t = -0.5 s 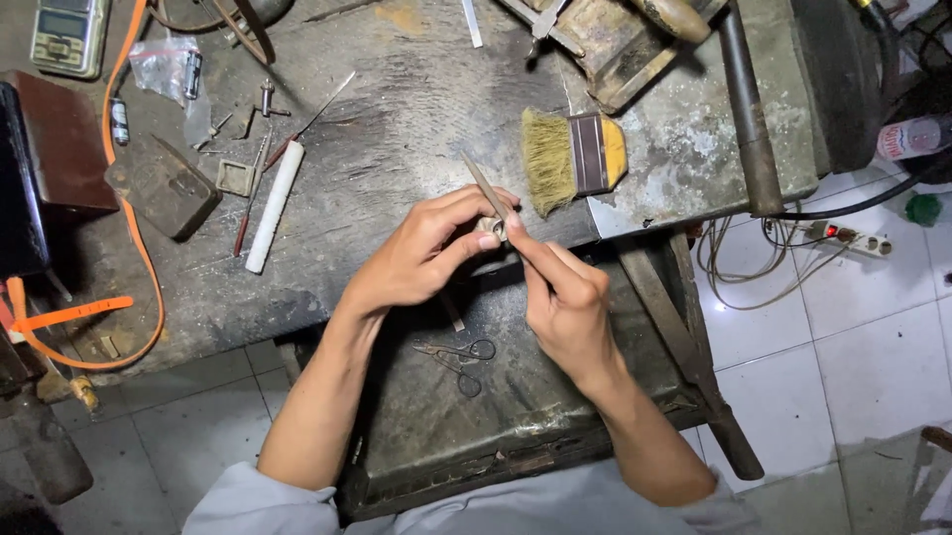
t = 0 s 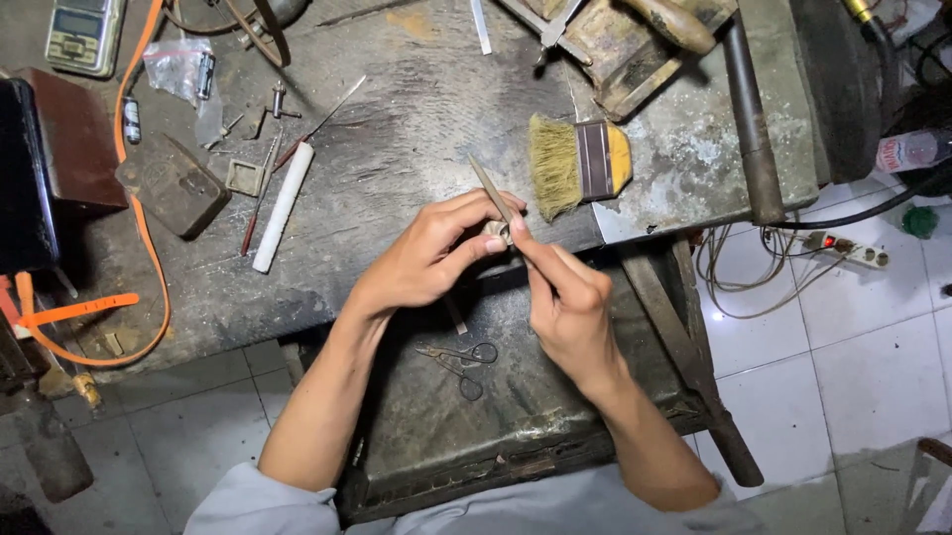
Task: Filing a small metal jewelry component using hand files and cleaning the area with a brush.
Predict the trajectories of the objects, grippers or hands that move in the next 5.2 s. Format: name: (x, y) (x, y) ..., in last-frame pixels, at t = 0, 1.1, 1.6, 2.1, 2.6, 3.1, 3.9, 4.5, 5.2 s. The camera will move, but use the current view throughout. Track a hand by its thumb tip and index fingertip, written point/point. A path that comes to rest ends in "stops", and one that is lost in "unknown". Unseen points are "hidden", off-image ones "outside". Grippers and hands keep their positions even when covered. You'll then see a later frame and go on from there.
metal hand file: (498, 201) (525, 239) (519, 229) (542, 270) (531, 260) (509, 246) (499, 228) (511, 259) (508, 245)
left hand: (504, 239)/(513, 232) (504, 238)/(510, 236) (507, 241)/(514, 235) (518, 256)/(515, 233) (517, 248)/(499, 247) (512, 242)/(494, 233) (508, 240)/(497, 241) stops
right hand: (531, 259)/(506, 235) (553, 297)/(530, 267) (551, 283)/(527, 254) (563, 319)/(555, 296) (549, 310)/(550, 269) (535, 295)/(513, 269) (534, 279)/(508, 249) (543, 314)/(521, 286) (539, 291)/(511, 268)

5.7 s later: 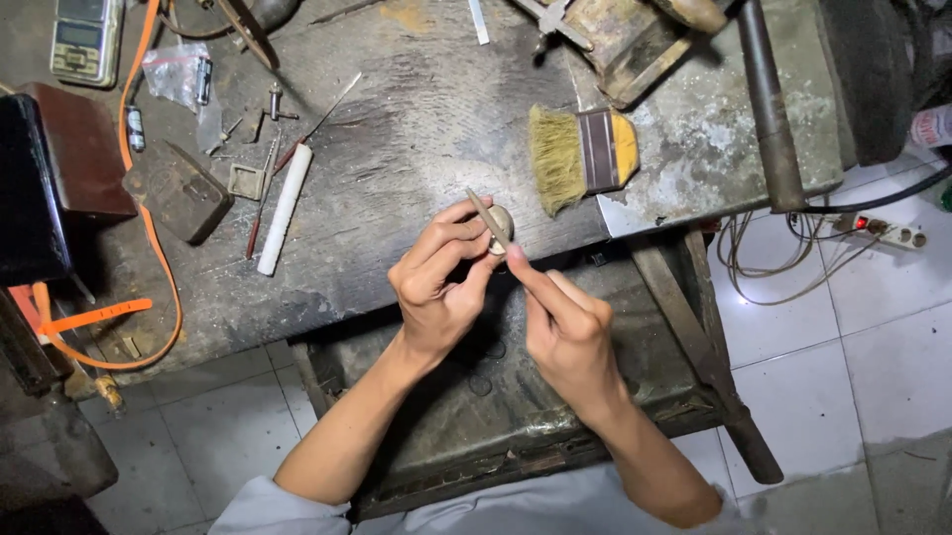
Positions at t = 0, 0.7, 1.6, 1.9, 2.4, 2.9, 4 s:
metal hand file: (497, 232) (517, 269) (513, 260) (492, 228) (489, 219) (497, 226) (518, 265)
right hand: (533, 280)/(504, 258) (553, 320)/(525, 296) (552, 314)/(523, 287) (530, 275)/(500, 253) (530, 269)/(500, 246) (535, 274)/(507, 251) (556, 317)/(528, 297)

